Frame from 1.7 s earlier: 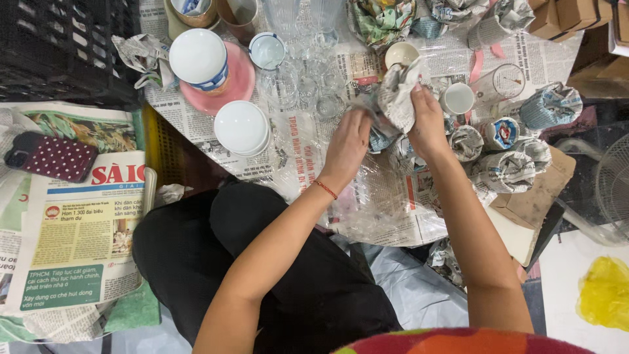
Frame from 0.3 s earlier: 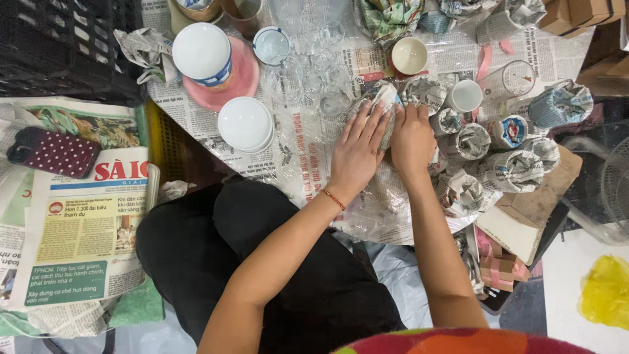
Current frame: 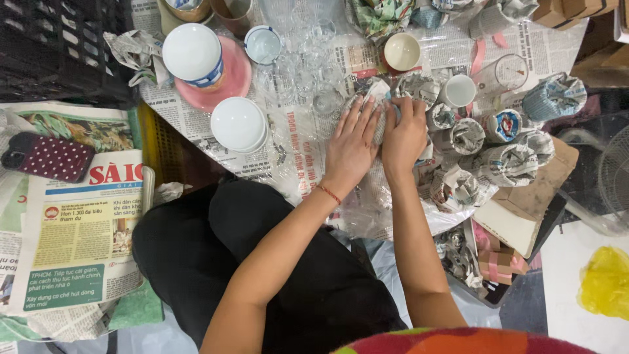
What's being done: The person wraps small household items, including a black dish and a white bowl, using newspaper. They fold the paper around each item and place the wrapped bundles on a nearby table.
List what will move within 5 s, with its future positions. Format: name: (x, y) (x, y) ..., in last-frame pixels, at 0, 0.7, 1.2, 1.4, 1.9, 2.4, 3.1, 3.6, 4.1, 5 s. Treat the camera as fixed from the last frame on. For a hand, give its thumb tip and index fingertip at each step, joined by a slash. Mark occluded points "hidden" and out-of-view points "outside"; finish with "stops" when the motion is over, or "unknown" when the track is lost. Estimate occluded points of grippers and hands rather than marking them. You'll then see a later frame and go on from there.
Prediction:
newspaper sheet with blue headline: hidden hidden hidden hidden hidden outside outside outside outside (163, 222)
folded bunch of newspaper pieces: hidden hidden hidden hidden hidden hidden hidden outside outside (48, 248)
left hand: (376, 142)/(377, 108) (379, 135)/(374, 104) (277, 152)/(279, 124) (143, 158)/(142, 133) (30, 173)/(36, 135) outside outside outside outside (92, 282)/(73, 256)
right hand: (390, 105)/(395, 102) (392, 117)/(392, 100) (317, 143)/(316, 125) (222, 174)/(210, 156) outside outside outside outside outside (189, 268)/(196, 224)

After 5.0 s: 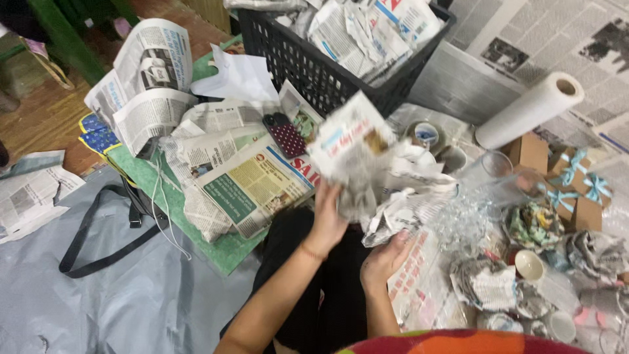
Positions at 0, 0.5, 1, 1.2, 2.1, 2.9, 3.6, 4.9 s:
newspaper sheet with blue headline: (411, 197) (367, 253) (372, 250) (352, 239) (385, 265) (459, 280) (410, 279) (416, 275)
folded bunch of newspaper pieces: (351, 152) (333, 251) (328, 273) (324, 271) (340, 282) (321, 313) stops
left hand: (337, 184)/(336, 165) (338, 273)/(338, 254) (328, 295)/(323, 254) (327, 301)/(324, 258) (353, 304)/(345, 259) (433, 275)/(427, 249) (366, 260)/(370, 249) (414, 326)/(408, 307)
right hand: (401, 229)/(411, 215) (382, 282)/(389, 270) (383, 278)/(362, 263) (363, 268)/(347, 254) (400, 289)/(392, 278) (493, 338)/(497, 342) (482, 325)/(482, 318) (460, 297)/(469, 273)

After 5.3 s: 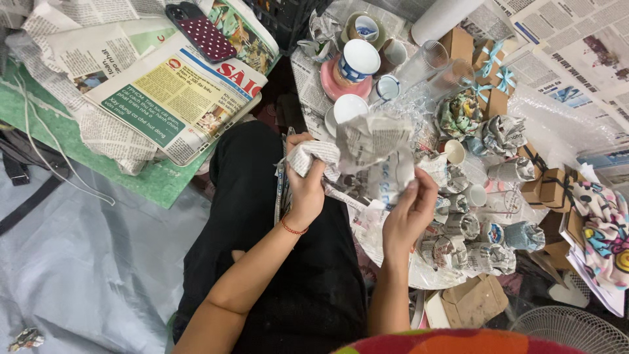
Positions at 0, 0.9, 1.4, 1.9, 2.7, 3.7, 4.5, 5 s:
newspaper sheet with blue headline: (369, 159) (362, 191) (353, 166) (353, 173) (349, 181) (345, 219) (340, 193) (346, 194)
left hand: (326, 161)/(317, 147) (328, 167)/(322, 135) (374, 199)/(380, 172) (359, 185)/(362, 173) (351, 221)/(376, 188) (362, 220)/(368, 203) (373, 237)/(363, 219) (378, 230)/(373, 219)
right hand: (413, 182)/(415, 170) (402, 183)/(411, 179) (377, 193)/(388, 187) (381, 194)/(389, 189) (396, 200)/(411, 199) (380, 216)/(393, 201) (387, 217)/(405, 211) (396, 217)/(408, 213)

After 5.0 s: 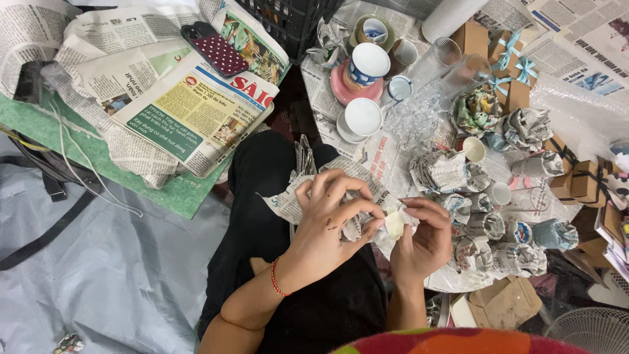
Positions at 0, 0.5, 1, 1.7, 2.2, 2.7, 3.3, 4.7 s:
newspaper sheet with blue headline: (349, 195) (357, 189) (354, 182) (360, 184) (372, 173) (374, 164) (380, 164) (375, 172)
left hand: (382, 229)/(376, 218) (386, 227)/(377, 217) (386, 225)/(378, 217) (380, 233)/(379, 226) (386, 230)/(372, 224) (388, 226)/(374, 221) (391, 222)/(376, 217) (372, 240)/(370, 227)
right hand: (402, 216)/(413, 211) (394, 212)/(408, 212) (377, 212)/(390, 200) (375, 219)/(387, 207) (372, 211)/(389, 206) (375, 211)/(389, 209) (374, 202)/(392, 199) (371, 206)/(386, 201)

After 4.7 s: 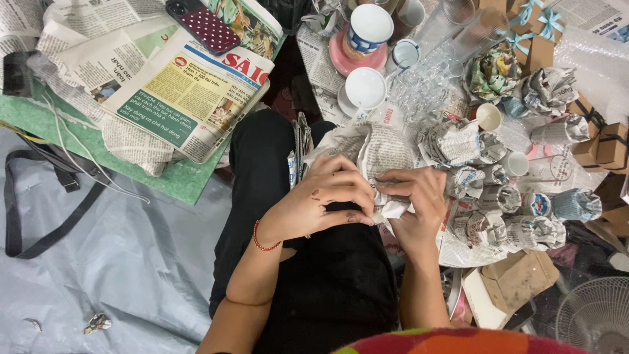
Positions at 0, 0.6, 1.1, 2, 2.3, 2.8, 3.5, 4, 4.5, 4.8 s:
newspaper sheet with blue headline: (371, 157) (371, 153) (360, 157) (358, 161) (357, 151) (356, 149) (363, 138) (358, 107) (354, 107) (349, 105)
left hand: (368, 231)/(366, 217) (363, 225)/(363, 213) (368, 202)/(363, 192) (372, 186)/(346, 164) (368, 184)/(334, 164) (362, 178)/(333, 163) (384, 193)/(372, 153) (374, 181)/(374, 170) (376, 175)/(365, 160) (381, 179)/(363, 152)
right hand: (370, 193)/(385, 187) (369, 195)/(386, 188) (370, 196)/(383, 188) (379, 192)/(387, 188) (379, 190)/(385, 192) (377, 190)/(384, 188) (398, 186)/(405, 181) (399, 178)/(409, 174) (402, 176)/(400, 171) (392, 176)/(397, 171)

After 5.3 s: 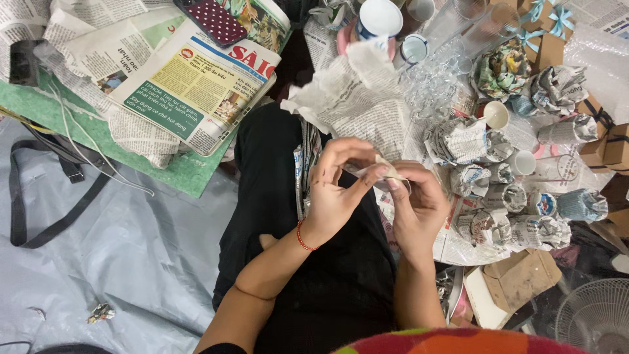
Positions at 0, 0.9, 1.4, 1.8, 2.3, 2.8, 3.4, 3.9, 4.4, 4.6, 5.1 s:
newspaper sheet with blue headline: (356, 103) (353, 105) (351, 111) (363, 154) (368, 183) (354, 178) (346, 167) (346, 140) (330, 123) (330, 134) (353, 177)
small white bowl: (375, 82) (375, 82) (375, 82) (375, 82) (375, 82) (375, 82) (375, 82) (378, 74) (380, 78) (398, 75) (387, 162)
left hand: (381, 172)/(372, 153) (389, 180)/(389, 169) (392, 187)/(392, 155) (370, 170)/(371, 156) (366, 173)/(371, 157) (348, 157)/(336, 154) (342, 127)/(324, 87) (321, 155)/(317, 116) (311, 157)/(317, 144) (319, 173)/(323, 147) (342, 211)/(331, 171)
right hand: (390, 179)/(394, 173) (399, 177)/(405, 177) (409, 174)/(419, 174) (440, 178)/(452, 173) (389, 223)/(442, 168) (402, 181)/(403, 169) (398, 151)/(409, 142) (382, 98)/(397, 96) (393, 91)/(388, 100) (402, 96)/(395, 101) (395, 155)/(388, 155)

